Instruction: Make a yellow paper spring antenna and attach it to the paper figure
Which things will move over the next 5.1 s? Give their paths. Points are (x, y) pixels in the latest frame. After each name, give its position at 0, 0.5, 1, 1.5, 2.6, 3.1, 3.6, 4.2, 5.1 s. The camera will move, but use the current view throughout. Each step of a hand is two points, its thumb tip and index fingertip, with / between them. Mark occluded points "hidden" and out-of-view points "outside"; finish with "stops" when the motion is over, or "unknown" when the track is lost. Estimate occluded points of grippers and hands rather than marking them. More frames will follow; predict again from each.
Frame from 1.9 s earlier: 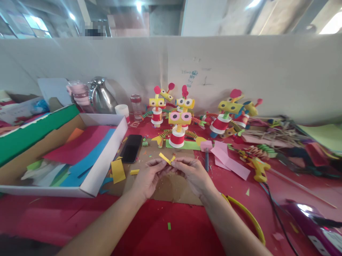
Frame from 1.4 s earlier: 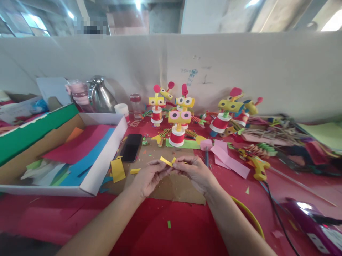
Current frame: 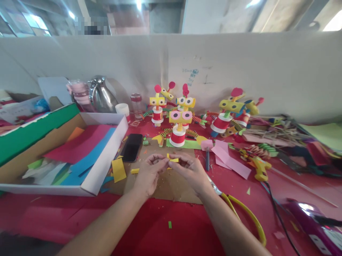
yellow folded paper spring: (170, 159) (170, 159) (170, 159) (164, 154) (170, 164) (171, 162) (168, 158) stops
left hand: (168, 159)/(163, 158) (167, 159)/(165, 157) (170, 161)/(167, 157) (160, 155)/(159, 154) (167, 166)/(165, 161) (168, 166)/(165, 157) (167, 161)/(164, 158) stops
right hand: (170, 163)/(167, 156) (170, 161)/(169, 159) (172, 160)/(170, 159) (170, 163)/(169, 154) (169, 165)/(163, 168) (168, 166)/(164, 168) (174, 161)/(169, 159) (170, 161)/(168, 160) (171, 161)/(172, 161)

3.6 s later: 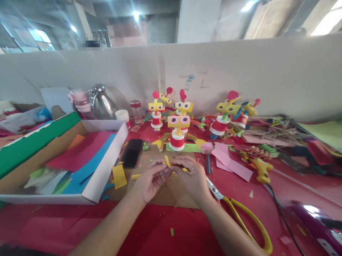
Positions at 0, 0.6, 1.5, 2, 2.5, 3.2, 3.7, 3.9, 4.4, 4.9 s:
yellow folded paper spring: (168, 163) (169, 162) (170, 163) (169, 161) (170, 160) (170, 161) (166, 161) (166, 160) (170, 169) (166, 163)
left hand: (167, 166)/(164, 163) (169, 166)/(167, 164) (169, 168)/(167, 164) (170, 165)/(169, 163) (170, 166)/(170, 162) (169, 167)/(170, 163) (167, 165)/(165, 161) (167, 165)/(165, 160) (172, 175)/(170, 167) (169, 166)/(168, 163)
right hand: (173, 166)/(169, 164) (170, 166)/(168, 165) (171, 166)/(172, 165) (170, 168)/(168, 164) (172, 165)/(170, 162) (171, 167)/(170, 166) (168, 170)/(166, 164) (170, 167)/(165, 163) (172, 173)/(169, 172) (171, 164)/(168, 161)

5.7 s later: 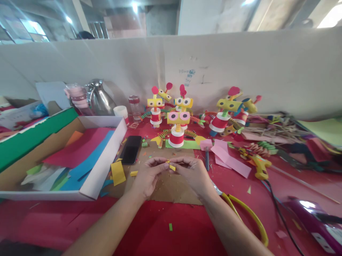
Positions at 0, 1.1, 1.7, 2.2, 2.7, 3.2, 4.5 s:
yellow folded paper spring: (171, 166) (168, 159) (167, 159) (168, 160) (168, 160) (167, 159) (166, 163)
scissors with yellow and red handles: (223, 196) (223, 196) (223, 196) (223, 196) (223, 196) (223, 196) (216, 213)
right hand: (170, 164)/(168, 161) (170, 162)/(170, 163) (171, 164)/(168, 156) (170, 166)/(167, 160) (170, 164)/(167, 160) (170, 165)/(167, 159) (219, 237)/(217, 203)

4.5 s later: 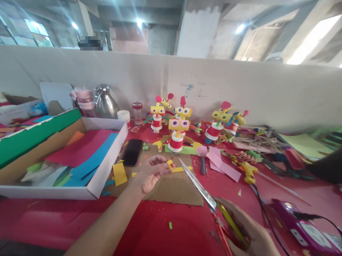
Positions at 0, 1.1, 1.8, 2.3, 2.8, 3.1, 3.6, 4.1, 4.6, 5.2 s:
yellow folded paper spring: (170, 164) (172, 164) (170, 160) (172, 161) (172, 161) (171, 161) (171, 162) (173, 163) (179, 171) (180, 176)
scissors with yellow and red handles: (213, 207) (206, 205) (198, 207) (192, 209) (189, 205) (188, 205) (215, 201) (222, 196) (226, 198) (226, 198)
left hand: (167, 165)/(165, 161) (170, 167)/(166, 162) (165, 159)/(165, 156) (167, 162)/(165, 158) (167, 162)/(165, 159) (167, 162)/(165, 159) (167, 162)/(168, 160) (172, 165)/(175, 162) (179, 175)/(184, 170) (180, 175)/(183, 179)
right hand: (216, 229)/(213, 201) (217, 221)/(206, 198) unknown

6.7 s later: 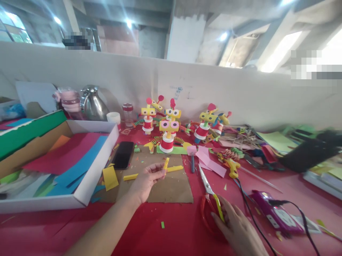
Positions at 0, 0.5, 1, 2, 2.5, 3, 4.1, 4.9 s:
yellow folded paper spring: (166, 165) (168, 166) (171, 168) (165, 167) (159, 200) (169, 213) (171, 205) (182, 190)
scissors with yellow and red handles: (210, 193) (213, 223) (204, 213) (213, 195) stops
left hand: (167, 171)/(166, 165) (168, 172)/(167, 165) (170, 177)/(168, 167) (166, 176)/(168, 167) (158, 211)/(159, 200) (171, 227)/(166, 210) (167, 221)/(162, 206) (153, 207)/(150, 200)
right hand: (217, 210)/(217, 196) (212, 247)/(210, 216) (202, 231)/(204, 207) (216, 210)/(219, 197) (207, 231)/(200, 221) (171, 218)/(167, 212) (173, 210)/(170, 210) (178, 194)/(178, 195)

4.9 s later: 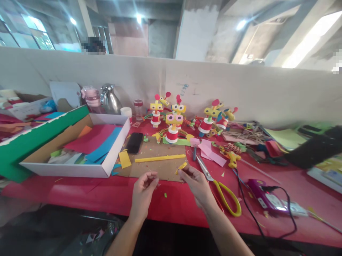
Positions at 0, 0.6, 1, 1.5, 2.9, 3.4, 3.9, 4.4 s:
yellow folded paper spring: (182, 167) (193, 115) (177, 108) (175, 111) (176, 109) (190, 102) (198, 116) (189, 115)
left hand: (159, 177)/(157, 173) (163, 133)/(159, 124) (174, 122)/(168, 110) (175, 122)/(172, 112) (177, 121)/(173, 112) (174, 123)/(171, 111) (171, 119)/(165, 107) (172, 124)/(175, 114)
right hand: (179, 169)/(179, 171) (190, 118)/(190, 121) (177, 107)/(177, 109) (175, 110)/(175, 111) (175, 111)/(174, 112) (188, 104)/(188, 106) (201, 116)/(200, 115) (183, 114)/(183, 116)

